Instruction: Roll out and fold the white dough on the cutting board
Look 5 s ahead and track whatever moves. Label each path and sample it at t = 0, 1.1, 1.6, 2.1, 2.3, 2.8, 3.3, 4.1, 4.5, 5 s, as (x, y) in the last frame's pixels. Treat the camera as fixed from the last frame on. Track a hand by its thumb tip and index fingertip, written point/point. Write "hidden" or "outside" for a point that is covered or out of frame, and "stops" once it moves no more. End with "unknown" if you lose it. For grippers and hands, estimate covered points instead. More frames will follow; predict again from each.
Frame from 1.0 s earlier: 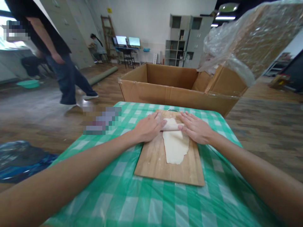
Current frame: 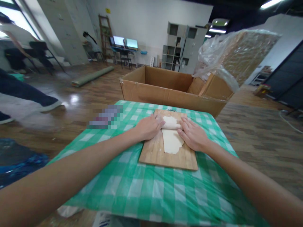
wooden rolling pin: (171, 126) (166, 133) (164, 125) (162, 120) (163, 118) (172, 133) (174, 125) (174, 123) (174, 134) (177, 124)
left hand: (164, 123)/(162, 122) (157, 128)/(155, 130) (155, 121)/(154, 123) (154, 113)/(152, 115) (153, 109)/(151, 110) (164, 133)/(162, 130) (172, 122)/(170, 113) (174, 119)/(168, 113) (166, 132)/(162, 129) (175, 116)/(172, 111)
right hand: (179, 131)/(179, 122) (176, 127)/(178, 132) (171, 117)/(176, 117) (167, 110)/(171, 109) unknown

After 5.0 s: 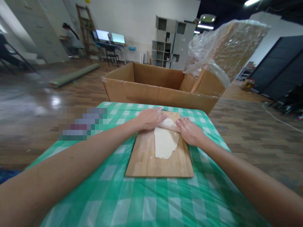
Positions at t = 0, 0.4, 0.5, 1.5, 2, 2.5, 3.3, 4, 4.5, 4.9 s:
wooden rolling pin: (169, 125) (168, 120) (170, 121) (168, 171) (162, 136) (162, 136) (163, 164) (167, 126) (169, 153) (173, 196)
left hand: (167, 117)/(163, 111) (168, 109)/(163, 103) (168, 110)/(162, 105) (163, 159)/(156, 140) (156, 125)/(154, 121) (154, 126)/(155, 122) (166, 150)/(158, 128) (162, 114)/(162, 112) (162, 136)/(156, 122) (160, 185)/(154, 150)
right hand: (178, 128)/(174, 123) (177, 118)/(174, 111) (177, 118)/(174, 112) (180, 150)/(176, 141) (167, 126)/(166, 117) (167, 126)/(167, 116) (173, 156)/(172, 135) (174, 114)/(171, 111) (175, 142)/(174, 130) (176, 201)/(178, 156)

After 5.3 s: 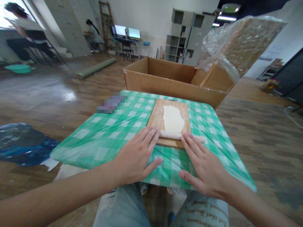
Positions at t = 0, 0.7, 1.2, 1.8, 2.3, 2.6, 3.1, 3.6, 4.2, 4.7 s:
wooden rolling pin: (177, 136) (173, 123) (170, 114) (179, 120) (205, 122) (193, 130) stops
flat white dough sheet: (173, 119) (173, 119) (173, 119) (171, 117) (173, 118) (173, 106) (171, 102) (170, 102) (174, 107) (182, 103)
left hand: (162, 161)/(160, 134) (168, 133)/(162, 117) (165, 108)/(163, 109) (169, 113)/(163, 108) (168, 114)/(163, 108) (177, 98)/(171, 101) (172, 83)/(171, 94) (172, 85)/(168, 101) (175, 93)/(175, 100) (184, 101)/(179, 111)
right hand: (179, 174)/(182, 139) (180, 131)/(178, 118) (174, 109)/(173, 106) (193, 129)/(193, 129) (206, 129)/(210, 135) (196, 120)/(200, 127) (178, 87)/(178, 98) (175, 91)/(176, 102) (184, 87)/(182, 99) (193, 84)/(193, 94)

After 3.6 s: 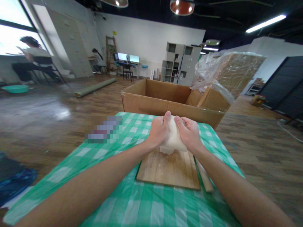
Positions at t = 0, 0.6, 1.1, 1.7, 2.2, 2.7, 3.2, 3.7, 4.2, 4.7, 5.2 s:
flat white dough sheet: (173, 136) (176, 140) (185, 134) (185, 132) (170, 159) (171, 159) (172, 148) (169, 140) (170, 142) (171, 147) (173, 149)
left hand: (172, 112)/(168, 127) (176, 119)/(175, 125) (185, 128)/(181, 137) (183, 131)/(179, 139) (164, 135)/(169, 135) (172, 144)/(165, 140) (174, 129)/(172, 129) (167, 124)/(169, 128) (169, 123)/(170, 130) (171, 123)/(174, 128) (173, 125)/(177, 129)
right hand: (175, 118)/(177, 127) (184, 113)/(183, 124) (193, 109)/(194, 118) (195, 110)/(196, 120) (172, 155)/(182, 159) (173, 147)/(176, 137) (173, 132)/(172, 132) (174, 127)/(171, 130) (174, 122)/(175, 133) (174, 123)/(171, 132) (175, 122)/(174, 133)

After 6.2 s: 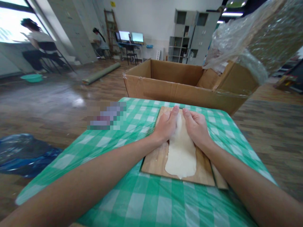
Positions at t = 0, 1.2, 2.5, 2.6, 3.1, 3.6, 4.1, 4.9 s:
flat white dough sheet: (181, 146) (178, 147) (179, 141) (179, 142) (176, 140) (179, 137) (180, 139) (179, 141)
left hand: (178, 106)/(178, 121) (181, 112)/(187, 118) (178, 106)/(176, 119) (185, 110)/(178, 122) (183, 109)/(176, 116) (181, 114)/(182, 111) (181, 118)/(182, 117) (185, 118)/(181, 122)
right hand: (184, 109)/(183, 122) (182, 109)/(181, 123) (186, 108)/(184, 124) (185, 109)/(183, 123) (181, 113)/(179, 124) (183, 114)/(180, 112) (187, 116)/(179, 115) (180, 117)/(178, 117)

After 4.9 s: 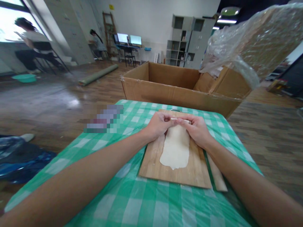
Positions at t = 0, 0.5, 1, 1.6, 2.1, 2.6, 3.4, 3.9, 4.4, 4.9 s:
flat white dough sheet: (177, 144) (177, 144) (176, 142) (174, 146) (168, 144) (170, 138) (176, 142) (179, 145) (175, 142) (176, 142)
left hand: (182, 121)/(179, 124) (178, 119)/(176, 121) (181, 121)/(179, 123) (184, 127)/(185, 129) (182, 124)/(179, 128) (178, 117)/(176, 118) (180, 119)/(178, 124) (182, 125)/(178, 128) (180, 119)/(177, 125) (182, 124)/(180, 124)

